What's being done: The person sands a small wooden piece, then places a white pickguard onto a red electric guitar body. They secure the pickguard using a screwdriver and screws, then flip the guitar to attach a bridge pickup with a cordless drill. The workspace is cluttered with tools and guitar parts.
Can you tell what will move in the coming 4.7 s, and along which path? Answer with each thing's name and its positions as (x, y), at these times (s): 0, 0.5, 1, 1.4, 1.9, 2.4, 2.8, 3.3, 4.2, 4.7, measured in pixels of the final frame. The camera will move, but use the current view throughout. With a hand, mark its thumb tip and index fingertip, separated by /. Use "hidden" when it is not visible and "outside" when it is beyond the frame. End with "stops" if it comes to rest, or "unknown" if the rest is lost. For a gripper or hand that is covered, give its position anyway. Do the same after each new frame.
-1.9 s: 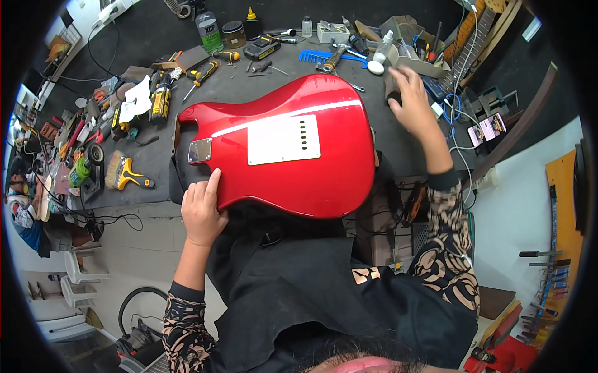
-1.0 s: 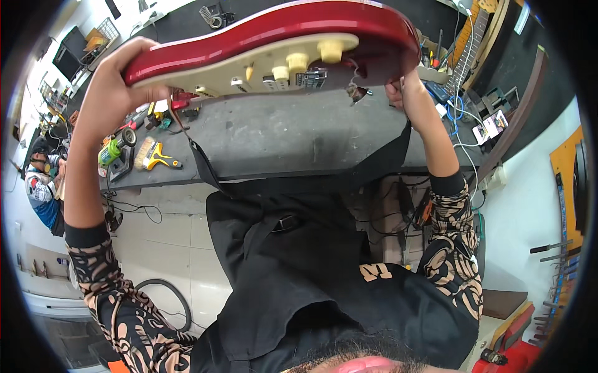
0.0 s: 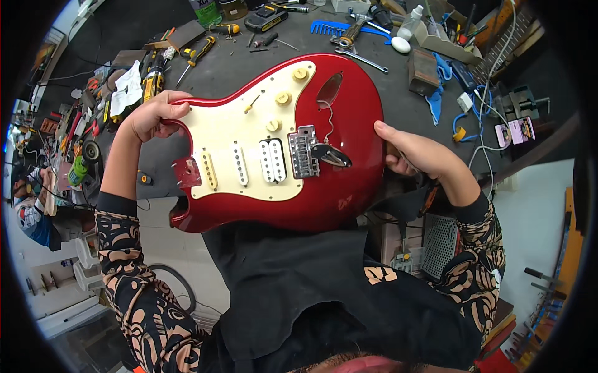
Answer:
red electric guitar body: (280, 151) (268, 167) (270, 174) (270, 168) (270, 157) stops
chrome output jack plate: (331, 156) (316, 154) (318, 153) (321, 124) (311, 90) (310, 93) (314, 88) stops
left hand: (190, 104)/(196, 111) (192, 94)/(189, 108) (185, 104)/(181, 109) (191, 97)/(185, 90) (297, 106)/(302, 84) (294, 119)/(301, 105) (295, 123)/(305, 101) (293, 126)/(303, 106) (123, 139)/(124, 134) (134, 105)/(143, 77)
right hand: (376, 119)/(389, 158) (358, 133)/(387, 169) (351, 123)/(358, 114) (339, 113)/(340, 106) (314, 74)/(312, 73) (321, 81)/(322, 73) (331, 119)/(317, 94) (331, 117)/(315, 96) (395, 90)/(393, 98) (395, 90)/(394, 96)

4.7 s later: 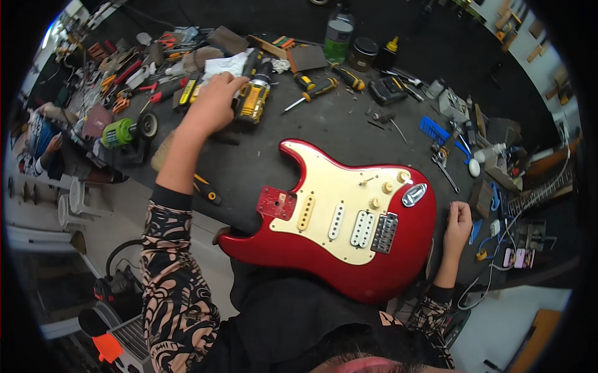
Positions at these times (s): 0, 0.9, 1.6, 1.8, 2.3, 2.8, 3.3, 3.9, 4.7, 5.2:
yellow and black cordless drill: (250, 97) (139, 72) (131, 208) (162, 206) (162, 220) (144, 214) (153, 208) (159, 208) (150, 211) (144, 223)
crumpled white paper: (225, 65) (202, 32) (238, 41) (251, 40) stops
thin dark drill bit: (376, 125) (376, 125) (376, 125) (376, 125) (376, 125) (376, 125) (376, 125) (376, 125) (357, 118) (342, 113)
left hand: (223, 103)/(246, 79) (137, 54)/(147, 35) (145, 200)/(124, 162) (185, 196)/(149, 160) (201, 201)/(184, 165) (165, 208)/(132, 177) (175, 205)/(143, 171) (179, 207)/(152, 173) (170, 213)/(158, 192) (151, 242)/(162, 199)
right hand: (454, 204)/(451, 208) (451, 156)/(449, 147) (208, 57)/(215, 44) (139, 84)/(138, 123) (141, 80)/(140, 131) (380, 85)/(387, 86) (468, 11)/(470, 6) (424, 48)/(432, 50) (380, 118)/(380, 117) (344, 108)/(342, 106)

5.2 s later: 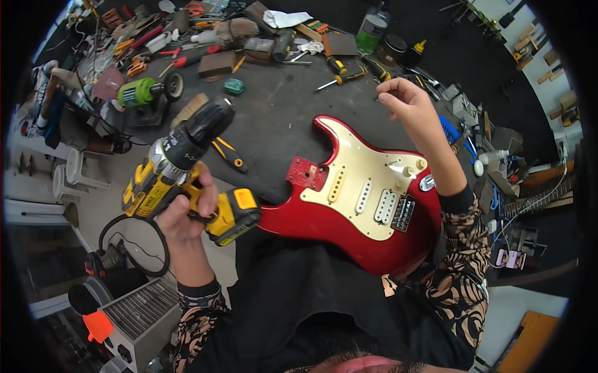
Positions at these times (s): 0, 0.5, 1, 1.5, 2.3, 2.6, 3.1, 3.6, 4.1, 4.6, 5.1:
yellow and black cordless drill: (173, 179) (182, 217) (211, 241) (234, 240) (145, 213) (141, 219) (163, 192) (167, 194) (196, 188) (198, 190) (200, 175)
yellow-handled paintbrush: (213, 138) (213, 138) (213, 138) (213, 138) (207, 126) (205, 121) (219, 92) stops
thin dark drill bit: (377, 98) (242, 149) (243, 124) (251, 129) hidden hidden hidden hidden (272, 82) (260, 78) (268, 62)
left hand: (179, 201)/(194, 156) (189, 247)/(214, 197) (200, 227)/(197, 189) (201, 221)/(220, 202) (161, 186)/(114, 176) (151, 198)/(136, 188) (181, 187)/(161, 163) (188, 192)/(162, 160) (221, 204)/(210, 152) (221, 199)/(233, 174) (229, 193)/(239, 161)
right hand: (381, 94)/(377, 91) (255, 137)/(234, 133) (228, 153)/(179, 168) (188, 166)/(192, 160) (223, 151)/(249, 141) (234, 144)/(244, 133) (298, 120)/(298, 120) (297, 127)/(296, 124) (298, 59)/(282, 60) (291, 63)/(267, 60) (304, 41)/(286, 42)

